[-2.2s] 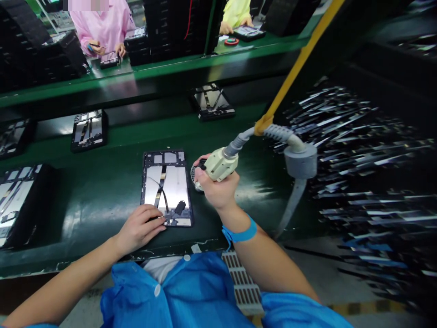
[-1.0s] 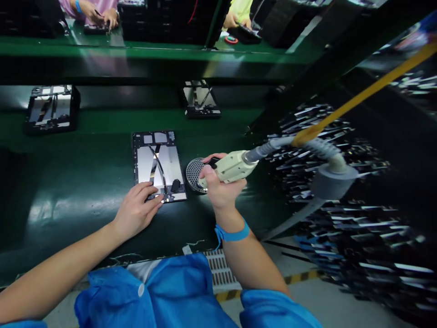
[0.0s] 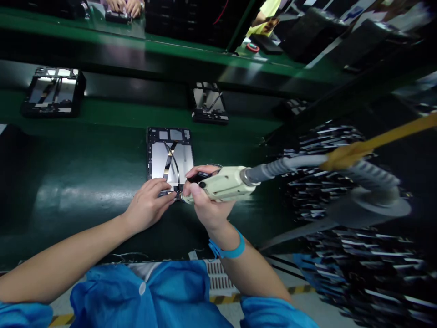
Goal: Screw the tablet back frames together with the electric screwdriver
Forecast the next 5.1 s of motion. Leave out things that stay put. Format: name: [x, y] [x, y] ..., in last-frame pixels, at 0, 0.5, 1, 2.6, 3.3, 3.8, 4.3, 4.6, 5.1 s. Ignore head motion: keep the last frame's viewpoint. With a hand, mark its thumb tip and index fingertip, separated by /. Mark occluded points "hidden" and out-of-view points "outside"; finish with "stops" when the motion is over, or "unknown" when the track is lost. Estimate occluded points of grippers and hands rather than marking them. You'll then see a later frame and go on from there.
pale green electric screwdriver: [225, 183] [210, 192] [263, 176] [204, 189] [244, 181] [242, 182] [244, 176] [246, 172] [245, 170]
black tablet with silver inner panel: [170, 162] [183, 160] [185, 163] [169, 160] [132, 102] [126, 83] stops
black tablet with silver inner panel: [209, 101] [209, 101] [209, 101] [209, 101] [209, 101] [174, 97] [170, 109] [170, 178] [174, 187]
left hand: [171, 200]/[178, 195] [168, 199]/[176, 197] [168, 200]/[175, 196] [171, 200]/[174, 193] [118, 133]/[120, 130] [162, 103]/[155, 99] [148, 110]/[145, 104] [140, 181]/[137, 167] [164, 207]/[168, 210]
right hand: [189, 183]/[195, 172] [181, 191]/[189, 180] [233, 168]/[240, 164] [172, 187]/[178, 175] [214, 175]/[219, 168] [217, 179]/[222, 173] [220, 174]/[224, 168] [220, 170]/[223, 164] [218, 169]/[220, 163]

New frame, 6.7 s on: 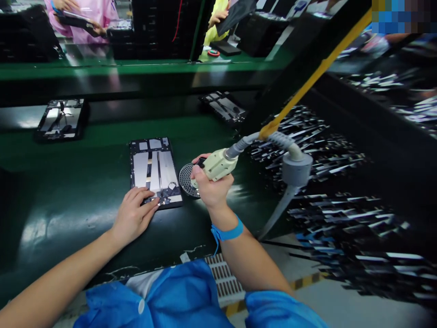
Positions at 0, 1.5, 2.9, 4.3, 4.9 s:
pale green electric screwdriver: [218, 164] [189, 181] [227, 161] [179, 182] [229, 172]
black tablet with silver inner panel: [155, 172] [147, 170] [152, 172] [152, 168] [99, 114]
left hand: [154, 205]/[159, 200] [156, 205]/[163, 202] [155, 206]/[161, 200] [159, 205]/[160, 195] [161, 128]/[158, 126]
right hand: [194, 166]/[198, 159] [159, 186]/[164, 177] [203, 159]/[209, 156] [156, 186]/[159, 175] [204, 171]/[209, 162]

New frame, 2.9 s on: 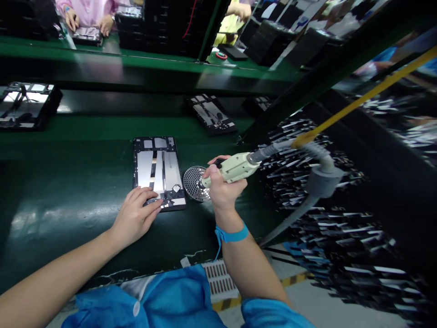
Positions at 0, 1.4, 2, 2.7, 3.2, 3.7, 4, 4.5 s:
pale green electric screwdriver: [236, 168] [189, 186] [239, 179] [226, 184] [236, 172] [230, 162] stops
black tablet with silver inner panel: [158, 173] [157, 168] [100, 105] stops
black tablet with silver inner panel: [212, 113] [212, 113] [212, 113] [225, 107] [206, 137] [181, 227] [170, 220] [164, 208]
left hand: [156, 208]/[163, 202] [161, 206]/[162, 196] [166, 126]/[162, 123] [187, 109]/[180, 107] [142, 135]/[137, 124] [137, 216]/[139, 201] [148, 224]/[153, 221] [147, 238]/[155, 230]
right hand: [212, 164]/[217, 161] [163, 188]/[167, 178] [214, 176]/[220, 168] [211, 183]/[220, 177] [217, 172]/[221, 167] [207, 164]/[209, 158] stops

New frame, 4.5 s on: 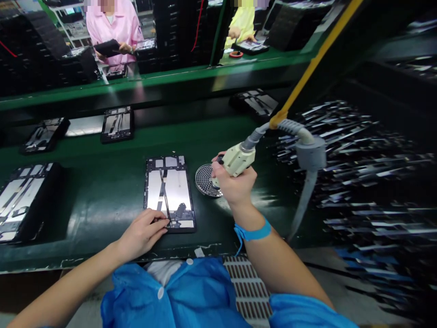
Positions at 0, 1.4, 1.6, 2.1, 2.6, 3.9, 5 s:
pale green electric screwdriver: [238, 159] [237, 169] [239, 169] [216, 173] [200, 182] [244, 172] [209, 180]
black tablet with silver inner panel: [169, 193] [168, 172] [168, 173] [168, 175] [168, 174] [172, 177] [169, 168]
left hand: [164, 229]/[171, 223] [170, 200]/[175, 198] [168, 202]/[176, 198] [173, 207]/[179, 204] [172, 205]/[180, 203] [173, 210]/[177, 194] [168, 190]/[170, 175]
right hand: [213, 163]/[216, 159] [211, 170]/[216, 164] [211, 171]/[217, 164] [190, 177]/[195, 168] [174, 187]/[178, 179] [210, 172]/[217, 165] [183, 180]/[187, 170]

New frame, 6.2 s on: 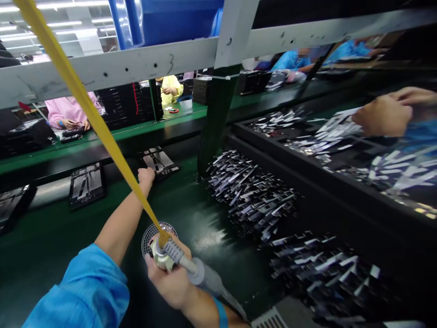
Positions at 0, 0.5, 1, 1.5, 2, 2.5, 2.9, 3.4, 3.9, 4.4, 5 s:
pale green electric screwdriver: [163, 252] [167, 247] [172, 234] [153, 222] [154, 218] [152, 220] [153, 221] [152, 222] [159, 227] [166, 224] [164, 226]
black tablet with silver inner panel: [158, 162] [143, 175] [123, 193] [80, 302] [79, 294] [72, 298] [70, 301] [74, 293] [85, 268] [88, 255] [90, 250]
right hand: [151, 256]/[150, 245] [153, 247]/[153, 245] [154, 238]/[157, 231] [127, 228]/[133, 218] [134, 224]/[140, 216] [132, 228]/[137, 221] [133, 229]/[137, 222] [132, 230]/[137, 224] [138, 232]/[142, 224] [146, 228]/[151, 221] [145, 228]/[149, 222]

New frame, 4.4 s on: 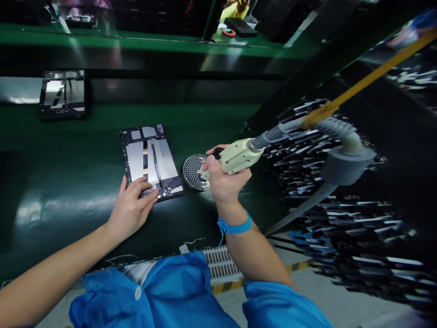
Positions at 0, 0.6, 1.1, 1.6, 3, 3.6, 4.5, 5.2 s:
pale green electric screwdriver: [238, 156] [246, 156] [195, 164] [186, 173] [193, 163] [183, 170] [223, 156] [220, 152]
black tablet with silver inner panel: [150, 163] [144, 159] [136, 157] [145, 153] [135, 157] [133, 157] [89, 76] [89, 76]
left hand: [152, 197]/[158, 193] [153, 193]/[158, 191] [156, 191]/[160, 189] [153, 192]/[159, 191] [158, 196]/[160, 186] [156, 195]/[161, 185] [91, 145]/[85, 134] outside
right hand: [208, 155]/[213, 150] [213, 154]/[218, 149] [163, 169]/[171, 158] [157, 179]/[161, 170] [160, 168]/[166, 156] [152, 176]/[157, 164] [190, 157]/[194, 152] [190, 153]/[195, 150]

